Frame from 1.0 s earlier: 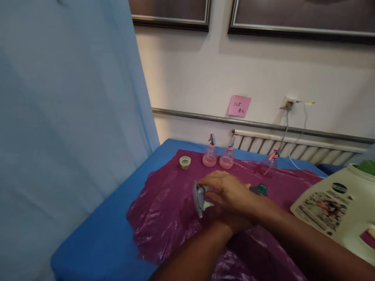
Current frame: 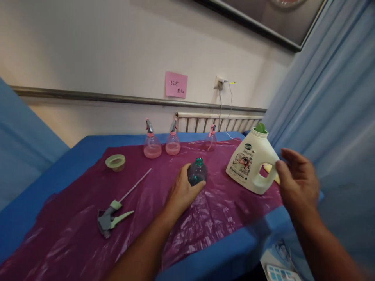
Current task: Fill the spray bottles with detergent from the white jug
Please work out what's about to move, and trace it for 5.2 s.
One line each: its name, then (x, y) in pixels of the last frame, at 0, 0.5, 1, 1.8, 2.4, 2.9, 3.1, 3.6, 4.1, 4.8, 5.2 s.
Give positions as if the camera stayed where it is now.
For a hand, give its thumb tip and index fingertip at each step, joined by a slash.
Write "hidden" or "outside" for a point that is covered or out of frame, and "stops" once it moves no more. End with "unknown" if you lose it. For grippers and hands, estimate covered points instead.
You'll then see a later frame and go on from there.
white detergent jug: (253, 162) (254, 162) (255, 158) (256, 169) (259, 167) (261, 165) (260, 164) (261, 163) (260, 161) stops

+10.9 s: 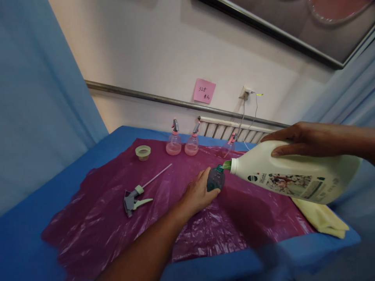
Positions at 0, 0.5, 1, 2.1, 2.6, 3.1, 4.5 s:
grey and pale green trigger spray head: (131, 202) (131, 202) (131, 202) (131, 202) (129, 205) (224, 134) (230, 161)
white detergent jug: (293, 172) (283, 181) (279, 173) stops
right hand: (272, 154)/(260, 150) (273, 165)/(263, 157) (288, 165)/(287, 163) (191, 207)/(179, 203) (139, 198)/(139, 197) (213, 144)/(208, 138) (222, 169)/(218, 168)

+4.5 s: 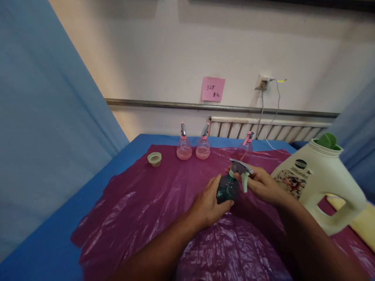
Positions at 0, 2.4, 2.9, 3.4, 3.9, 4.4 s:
teal spray bottle body: (228, 189) (226, 187) (226, 189) (224, 193) (219, 155) (216, 152)
grey and pale green trigger spray head: (241, 169) (233, 166) (236, 167) (235, 168) (227, 134) (222, 133)
right hand: (232, 179)/(228, 176) (231, 176)/(227, 170) (231, 177)/(229, 171) (228, 176)/(230, 171) (222, 141)/(225, 143) (218, 139)/(222, 137)

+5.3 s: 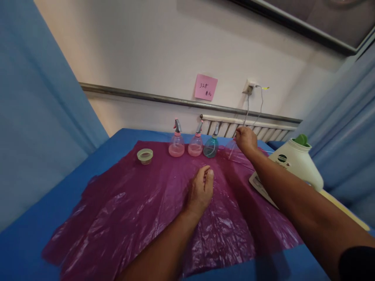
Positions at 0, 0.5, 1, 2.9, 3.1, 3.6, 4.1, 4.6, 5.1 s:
clear pink spray bottle body: (233, 150) (241, 151) (226, 184) hidden hidden (224, 185) (225, 185) (226, 185) hidden
grey and pink trigger spray head: (239, 131) (251, 130) (234, 168) (233, 162) (239, 153) (265, 137) (148, 203) (127, 219) (126, 210)
left hand: (210, 172)/(211, 167) (214, 174)/(211, 166) (232, 190)/(219, 170) unknown
right hand: (238, 132)/(234, 132) (257, 133)/(249, 130) (242, 177)/(234, 172) (226, 175)/(229, 169) (234, 165)/(234, 162) (255, 155)/(260, 146) (163, 195)/(157, 193) (139, 209)/(137, 208) (216, 211)/(210, 203)

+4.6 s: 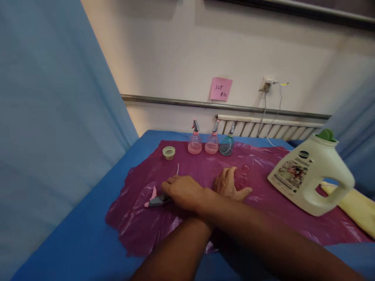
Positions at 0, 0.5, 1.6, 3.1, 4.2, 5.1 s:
clear pink spray bottle body: (242, 178) hidden (233, 175) stops
right hand: (167, 192)/(166, 191) (234, 194)/(228, 187) (268, 173)/(264, 170) (263, 174)/(258, 174) (261, 176)/(257, 175) (261, 176)/(255, 176)

